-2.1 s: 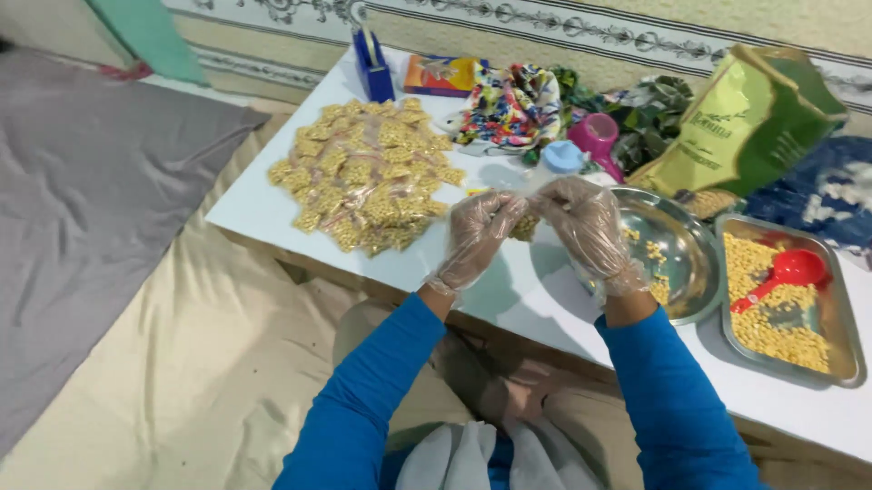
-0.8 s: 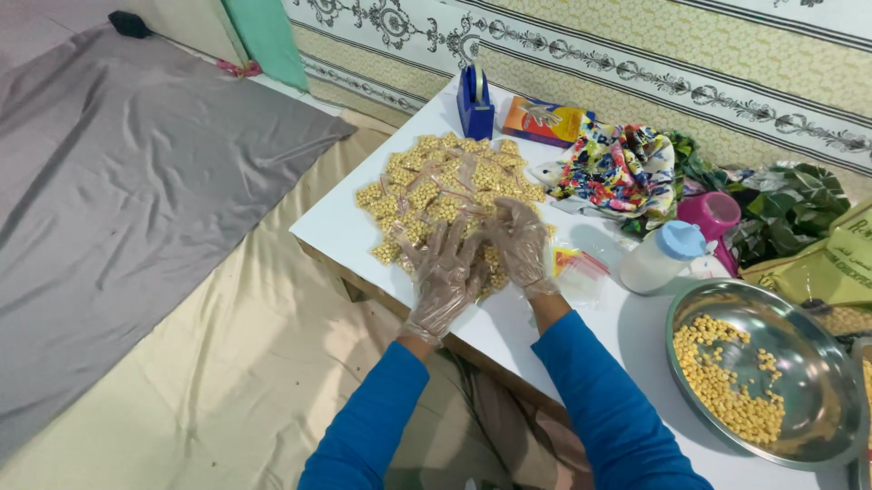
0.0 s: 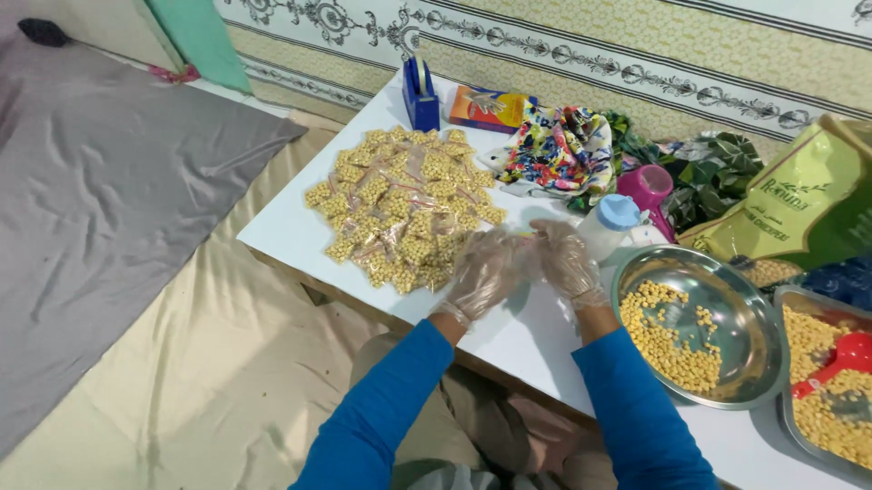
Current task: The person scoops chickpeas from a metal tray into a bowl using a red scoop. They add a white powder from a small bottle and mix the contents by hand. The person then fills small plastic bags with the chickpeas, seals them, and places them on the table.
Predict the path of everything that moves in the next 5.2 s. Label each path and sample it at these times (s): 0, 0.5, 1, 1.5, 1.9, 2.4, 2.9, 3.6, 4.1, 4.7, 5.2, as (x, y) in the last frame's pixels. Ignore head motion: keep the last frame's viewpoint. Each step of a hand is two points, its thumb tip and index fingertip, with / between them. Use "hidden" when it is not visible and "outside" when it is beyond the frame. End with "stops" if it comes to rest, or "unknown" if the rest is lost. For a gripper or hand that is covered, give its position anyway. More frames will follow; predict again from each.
small clear zip bag: hidden hidden hidden (509, 236) (521, 240) (613, 250) (739, 260) (732, 262) (734, 257) (737, 261) (749, 264)
left hand: (512, 267)/(514, 244) (513, 259)/(504, 256) (504, 242)/(504, 231) (513, 231)/(520, 226) (510, 229)/(509, 233) (607, 241)/(605, 238) (731, 259)/(723, 219) (717, 258)/(712, 258) (736, 248)/(712, 246) (729, 253)/(723, 257) (754, 265)/(757, 250)
right hand: (535, 236)/(534, 222) (534, 248)/(536, 246) (534, 251)/(532, 237) (520, 244)/(516, 235) (538, 245)/(540, 223) (629, 251)/(631, 238) (754, 253)/(756, 248) (743, 260)/(744, 254) (745, 260)/(756, 258) (732, 266)/(745, 252) (738, 260)/(738, 250)

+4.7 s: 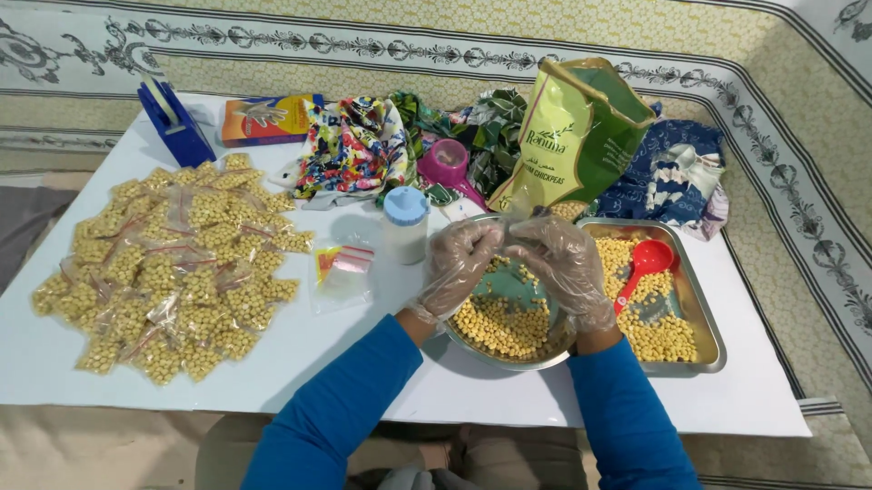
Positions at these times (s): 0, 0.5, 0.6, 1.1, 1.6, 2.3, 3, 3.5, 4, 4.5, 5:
left hand: (499, 232)/(499, 236) (517, 241)/(516, 224) (516, 239)/(517, 220) (514, 245)/(506, 212) (508, 242)/(491, 199) (505, 240)/(495, 202) (507, 244)/(502, 209) (506, 243)/(506, 217) (507, 236)/(502, 220) (503, 242)/(498, 236) (504, 249)/(499, 257)

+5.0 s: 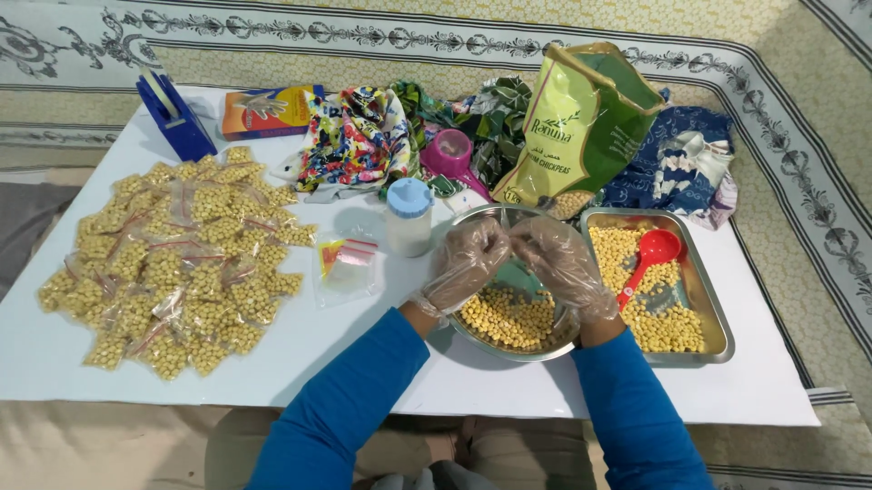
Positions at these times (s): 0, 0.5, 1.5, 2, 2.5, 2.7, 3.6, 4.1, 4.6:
small clear zip bag: (511, 235) (509, 237) (516, 241) (512, 243) (511, 240) (511, 241) (510, 242) (493, 230) (497, 229)
left hand: (509, 238)/(503, 247) (506, 245)/(491, 253) (518, 245)/(498, 254) (510, 233)/(507, 232) (525, 257)/(521, 215) (528, 262)/(525, 221) (519, 258)/(518, 234) (514, 238)/(496, 206) (516, 241)/(501, 202)
right hand: (508, 239)/(507, 228) (505, 243)/(509, 239) (526, 242)/(510, 236) (522, 235)/(521, 229) (506, 247)/(511, 233) (503, 247)/(511, 232) (511, 241)/(515, 231) (502, 260)/(508, 241) (475, 327)/(468, 297)

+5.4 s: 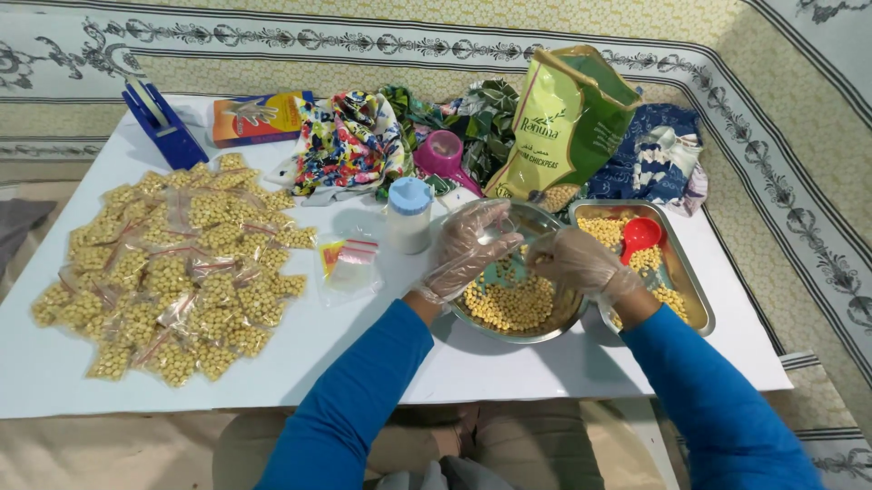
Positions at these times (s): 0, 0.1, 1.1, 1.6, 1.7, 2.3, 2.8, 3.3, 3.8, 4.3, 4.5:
small clear zip bag: (495, 231) (495, 232) (501, 225) (505, 228) (507, 227) (510, 224) (507, 224) (516, 225) stops
left hand: (518, 237)/(506, 203) (518, 237)/(507, 205) (517, 221)/(514, 201) (524, 233)/(515, 203) (525, 231)/(518, 202) (526, 224)/(516, 197) (530, 232)/(518, 203) (528, 232)/(526, 204) (525, 224)/(521, 205) (525, 233)/(520, 206) (537, 243)/(520, 194)
right hand: (534, 274)/(531, 269) (539, 250)/(532, 244) (520, 316)/(515, 261) (548, 253)/(538, 247) (545, 236)/(538, 228) (528, 233)/(528, 221) (510, 308)/(510, 293) (535, 224)/(524, 212) (497, 227)/(503, 224) (507, 224)/(507, 219) (517, 220)/(518, 212)

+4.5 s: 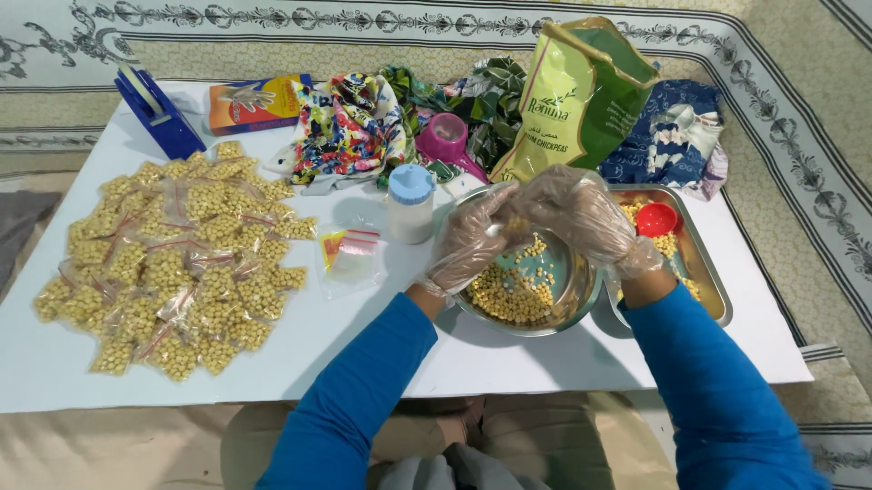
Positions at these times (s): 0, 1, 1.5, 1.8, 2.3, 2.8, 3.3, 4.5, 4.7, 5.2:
small clear zip bag: (511, 222) (516, 219) (515, 223) (509, 231) (520, 244) (327, 310) (233, 343) (244, 286) (254, 282) hidden
left hand: (537, 235)/(520, 184) (530, 230)/(529, 215) (497, 212)/(513, 186) (519, 204)/(519, 210) (512, 216)/(515, 220) (313, 285)/(324, 284) (202, 339)/(210, 333) (255, 313)/(225, 269) (261, 304)/(226, 265) (328, 256)/(328, 253)
right hand: (516, 211)/(517, 203) (526, 207)/(525, 203) (524, 207)/(522, 195) (513, 211)/(516, 213) (516, 213)/(513, 210) (340, 261)/(345, 253) (252, 306)/(258, 300) (258, 274)/(258, 266) (294, 263)/(275, 252) (335, 267)/(337, 250)

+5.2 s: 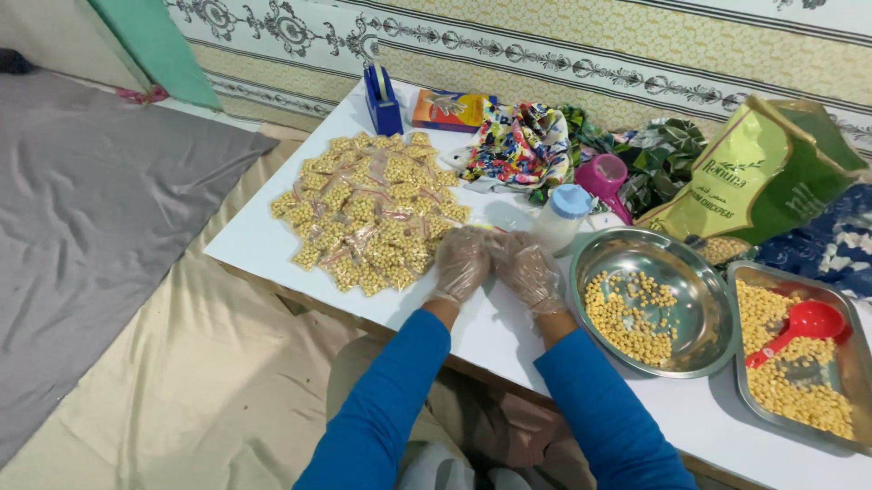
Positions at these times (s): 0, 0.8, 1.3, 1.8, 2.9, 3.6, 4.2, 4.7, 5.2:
empty clear zip bag with red strip: hidden hidden hidden hidden (496, 242) (516, 226) (547, 225) (693, 235) (707, 236)
left hand: (485, 245)/(485, 243) (483, 253)/(478, 250) (483, 249)/(477, 246) (495, 233)/(493, 241) (486, 237)/(476, 216) (482, 231)/(475, 215) (544, 232)/(549, 234) (703, 235)/(701, 238) (691, 231)/(698, 225)
right hand: (485, 257)/(491, 244) (492, 247)/(495, 241) (495, 246)/(502, 253) (502, 235)/(502, 235) (499, 237)/(525, 214) (531, 224)/(531, 217) (560, 237)/(557, 225) (704, 246)/(704, 234) (712, 233)/(718, 217)

